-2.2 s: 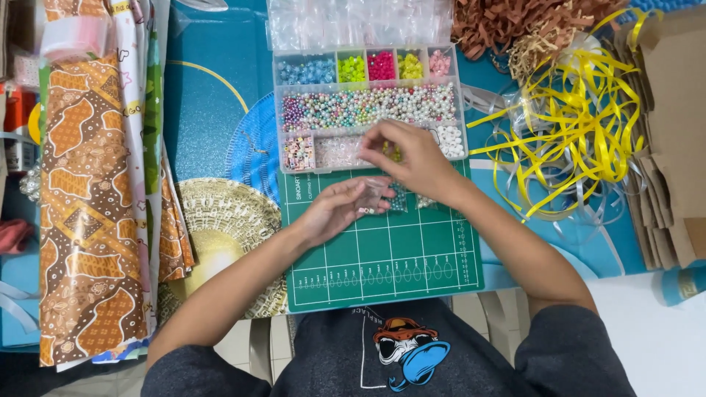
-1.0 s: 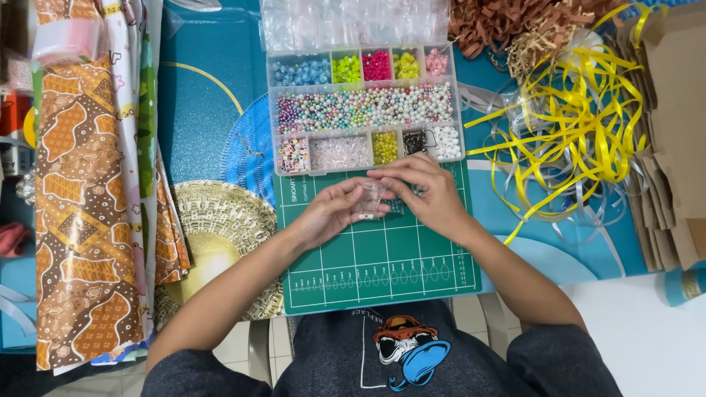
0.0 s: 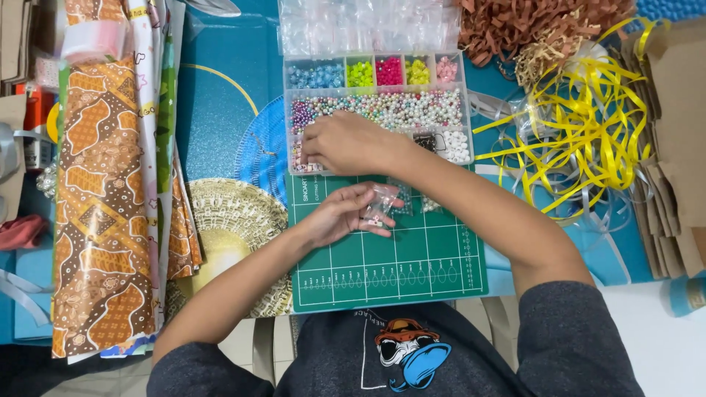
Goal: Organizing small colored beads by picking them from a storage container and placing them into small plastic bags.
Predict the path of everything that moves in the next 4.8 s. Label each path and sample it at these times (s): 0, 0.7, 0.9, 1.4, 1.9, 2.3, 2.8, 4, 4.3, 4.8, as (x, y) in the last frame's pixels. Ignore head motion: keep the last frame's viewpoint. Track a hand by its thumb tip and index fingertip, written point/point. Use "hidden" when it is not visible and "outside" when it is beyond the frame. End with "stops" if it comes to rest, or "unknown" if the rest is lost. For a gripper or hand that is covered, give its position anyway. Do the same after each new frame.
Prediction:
small clear zip bag with letter beads: (379, 206) (376, 218) (375, 217) (381, 207) (380, 206) (378, 209) (379, 208) (381, 207) (381, 212) (398, 269)
left hand: (373, 192)/(397, 191) (369, 199)/(387, 186) (369, 200)/(387, 184) (373, 194)/(396, 191) (373, 192)/(397, 191) (372, 194)/(393, 191) (373, 194)/(393, 190) (373, 194)/(398, 191) (375, 199)/(401, 196) (398, 260)/(423, 261)
right hand: (308, 159)/(309, 160) (305, 148)/(308, 157) (305, 146)/(306, 157) (314, 147)/(313, 150) (322, 151)/(317, 161) (311, 150)/(312, 151) (314, 153)/(316, 151) (320, 170)/(315, 173) (314, 146)/(313, 147) (349, 167)/(347, 164)

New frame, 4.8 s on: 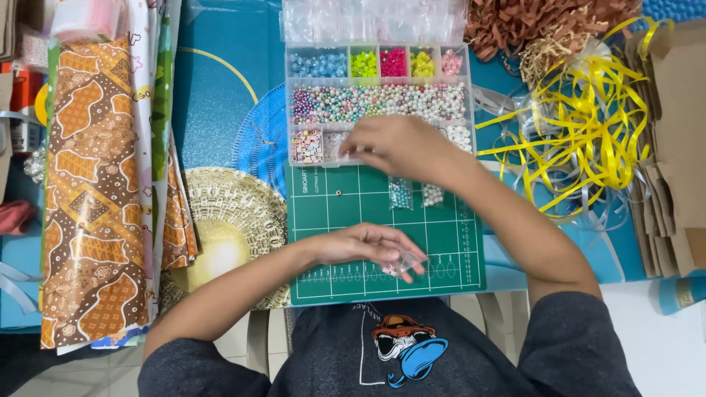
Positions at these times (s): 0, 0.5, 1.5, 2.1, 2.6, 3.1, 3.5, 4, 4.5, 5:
small clear zip bag with letter beads: (400, 264) (390, 226) (380, 201) (383, 212) stops
left hand: (400, 254)/(426, 256) (385, 217)/(411, 216) (372, 185)/(395, 186) (379, 197)/(404, 200) stops
right hand: (353, 159)/(351, 156) (349, 177)/(346, 178) (392, 175)/(384, 154) (307, 158)/(310, 146) (321, 178)/(314, 151) (317, 173)/(309, 153) (320, 174)/(313, 156) (322, 173)/(312, 157) (323, 170)/(318, 155) (312, 172)/(317, 162)

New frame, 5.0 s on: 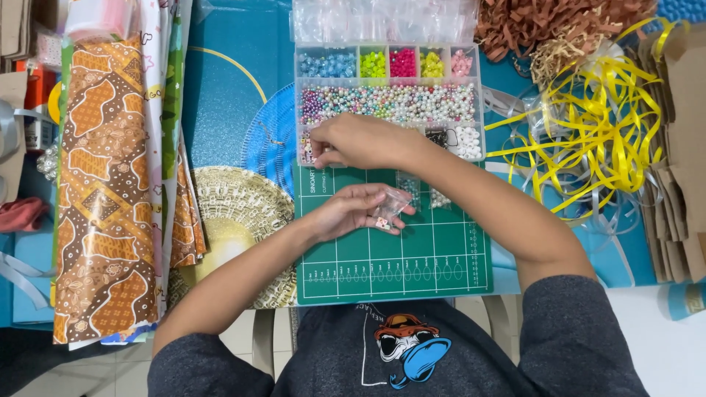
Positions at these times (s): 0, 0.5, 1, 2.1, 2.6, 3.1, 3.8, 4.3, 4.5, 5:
small clear zip bag with letter beads: (389, 208) (391, 209) (391, 207) (390, 207) (391, 207) (391, 209) (392, 211) (392, 213) (391, 214) (411, 263)
left hand: (385, 194)/(410, 196) (385, 194)/(412, 196) (384, 194)/(410, 195) (386, 196)/(408, 195) (387, 194)/(409, 198) (387, 198)/(407, 198) (390, 199)/(411, 199) (392, 202)/(411, 201) (392, 204)/(412, 202) (411, 248)/(437, 248)
right hand: (319, 172)/(324, 162) (319, 167)/(322, 159) (331, 136)/(332, 133) (404, 192)/(394, 180) (408, 187)/(396, 172) (405, 195)/(391, 174) (410, 192)/(386, 175) (406, 197)/(381, 177) (407, 199)/(381, 177) (377, 190)/(353, 187)

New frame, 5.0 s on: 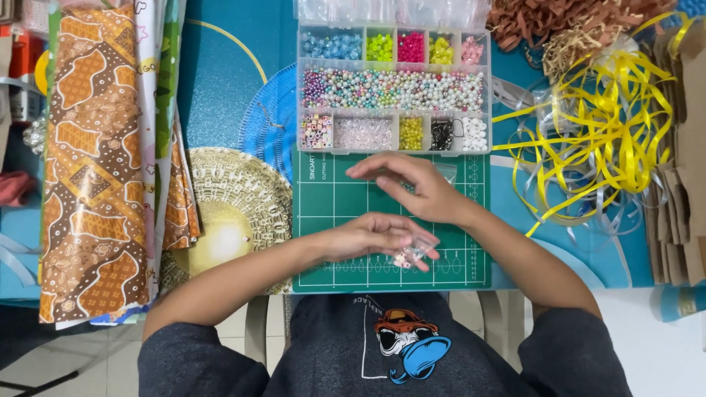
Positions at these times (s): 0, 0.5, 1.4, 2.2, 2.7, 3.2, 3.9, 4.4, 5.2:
small clear zip bag with letter beads: (410, 255) (410, 264) (396, 200) (392, 195) stops
left hand: (411, 240)/(437, 241) (411, 253)/(437, 258) (393, 190)/(415, 190) (387, 180)/(407, 185) stops
right hand: (378, 179)/(355, 175) (246, 243)/(239, 250) (411, 166)/(411, 150) (403, 174)/(405, 153) (404, 174)/(403, 151) stops

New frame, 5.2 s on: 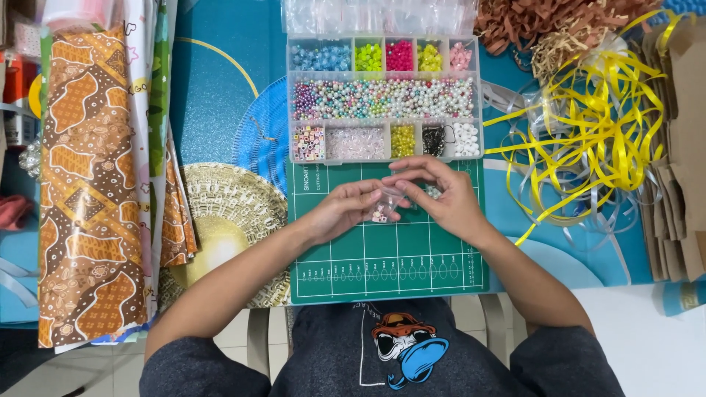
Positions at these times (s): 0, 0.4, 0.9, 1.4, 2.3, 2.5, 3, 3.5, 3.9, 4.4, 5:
right hand: (397, 184)/(390, 164) (343, 150)/(336, 147) (304, 132)/(309, 137) (303, 146)/(303, 146) (306, 156)/(315, 147) (309, 153)/(317, 148) (320, 161)/(324, 152) (326, 165)/(323, 149) (319, 164)/(321, 150) (309, 155)/(320, 148) (319, 162)/(322, 154)

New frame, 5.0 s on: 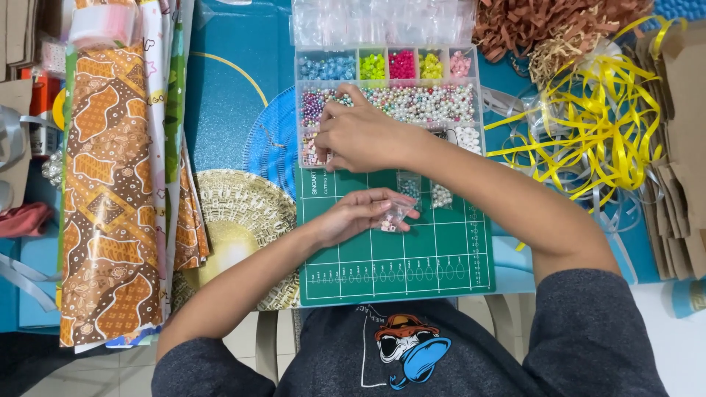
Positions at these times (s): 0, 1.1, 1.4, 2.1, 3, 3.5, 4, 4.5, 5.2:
small clear zip bag with letter beads: (395, 216) (396, 215) (395, 215) (390, 204) stops
white cube letter bead: hidden hidden hidden (414, 171) (405, 181) (403, 183) (403, 180) (402, 185) hidden
left hand: (390, 201)/(414, 201) (390, 202)/(414, 202) (391, 201)/(415, 201) (385, 190)/(406, 187) (385, 190)/(403, 191) stops
right hand: (327, 166)/(330, 158) (331, 172)/(330, 162) (323, 170)/(325, 160) (410, 175)/(407, 165) (407, 184)/(397, 174) (408, 185)/(395, 176) (404, 184)/(394, 160) (408, 188)/(396, 165) (405, 183)/(395, 153)

